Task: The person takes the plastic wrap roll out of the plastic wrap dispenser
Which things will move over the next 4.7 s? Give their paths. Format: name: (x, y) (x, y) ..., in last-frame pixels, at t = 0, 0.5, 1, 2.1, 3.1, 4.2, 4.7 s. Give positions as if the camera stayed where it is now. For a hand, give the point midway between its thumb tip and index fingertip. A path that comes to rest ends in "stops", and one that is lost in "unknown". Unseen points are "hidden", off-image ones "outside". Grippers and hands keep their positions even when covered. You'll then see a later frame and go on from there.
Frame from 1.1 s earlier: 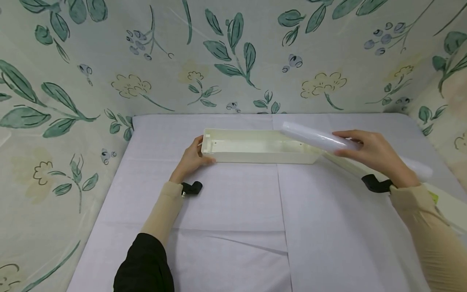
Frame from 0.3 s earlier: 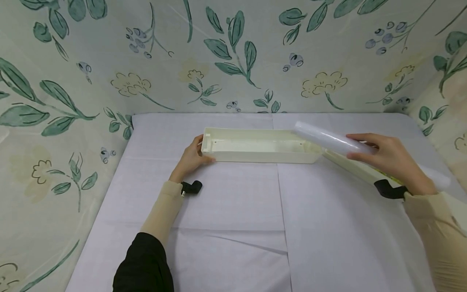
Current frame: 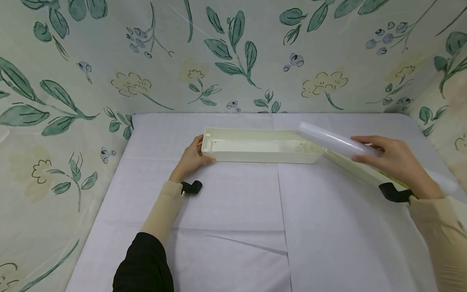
white plastic wrap roll: (378, 157) (386, 162) (390, 166) (403, 180) (401, 189) (392, 196) (387, 199)
right hand: (359, 149) (368, 152) (373, 156) (390, 167) (389, 177) (381, 187) (376, 190)

